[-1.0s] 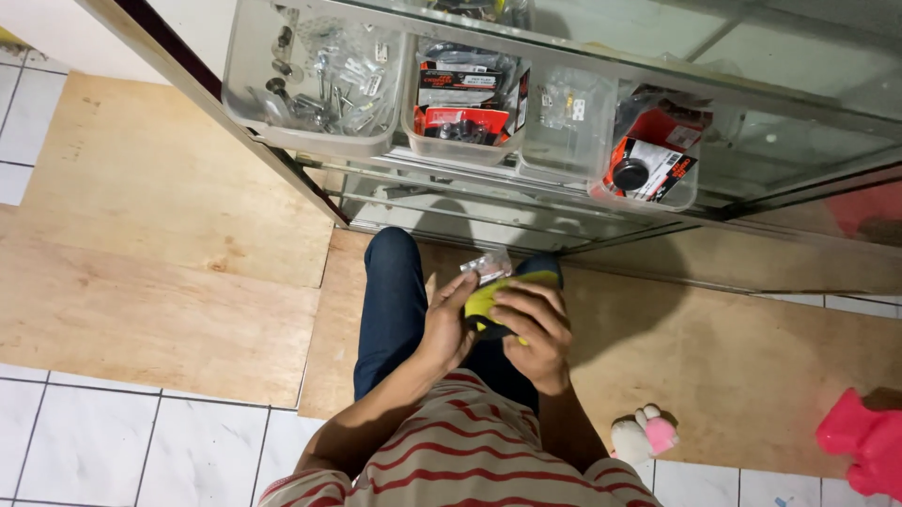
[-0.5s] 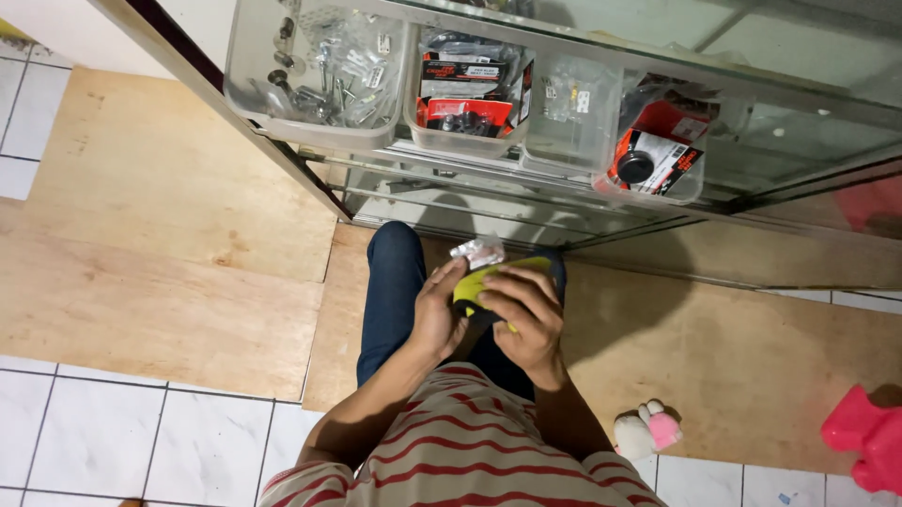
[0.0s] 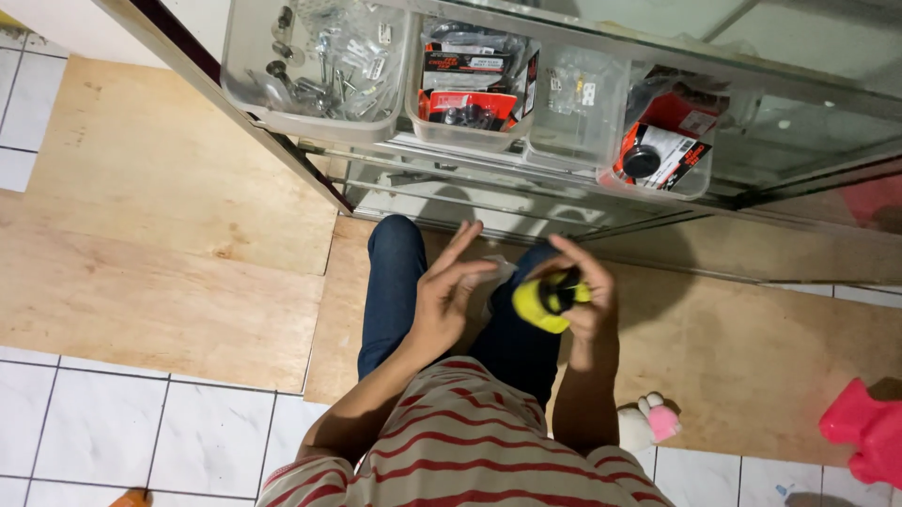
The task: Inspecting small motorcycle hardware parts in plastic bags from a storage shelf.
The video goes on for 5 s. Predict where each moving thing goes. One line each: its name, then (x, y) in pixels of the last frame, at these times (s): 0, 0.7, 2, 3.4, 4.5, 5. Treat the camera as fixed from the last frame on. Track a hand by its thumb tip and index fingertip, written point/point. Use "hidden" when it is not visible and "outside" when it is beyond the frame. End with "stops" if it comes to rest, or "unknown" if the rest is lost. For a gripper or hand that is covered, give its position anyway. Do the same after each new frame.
small clear plastic bag of metal parts: (495, 269) (496, 268) (481, 255) (476, 256) (486, 260) (481, 265)
yellow and black cloth: (550, 297) (516, 298) (523, 279) (540, 257) (513, 283) (509, 287)
left hand: (473, 270)/(491, 260) (482, 261)/(499, 240) (468, 253)/(480, 225) (455, 253)/(471, 229) (467, 258)/(487, 237) (461, 257)/(484, 241)
right hand: (553, 296)/(554, 245) (519, 298)/(517, 279) (533, 273)/(529, 264) (544, 257)/(543, 246) (529, 285)/(519, 275) (519, 287)/(516, 277)

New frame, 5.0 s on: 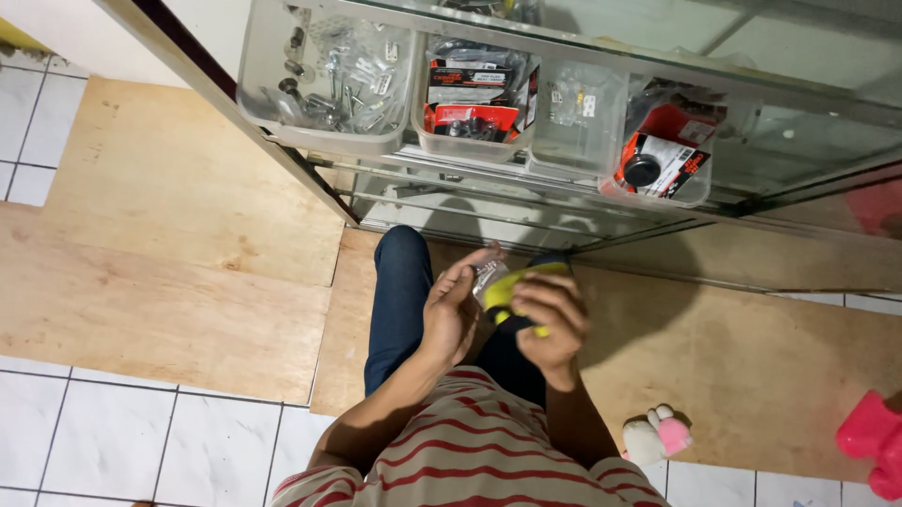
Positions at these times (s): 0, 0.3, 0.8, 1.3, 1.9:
yellow and black cloth: (516, 299) (532, 268) (504, 285) (498, 301) (524, 278)
right hand: (525, 298)/(522, 289) (539, 272)/(532, 259) (512, 283)/(511, 269) (511, 290)/(510, 276) (525, 273)/(525, 262)

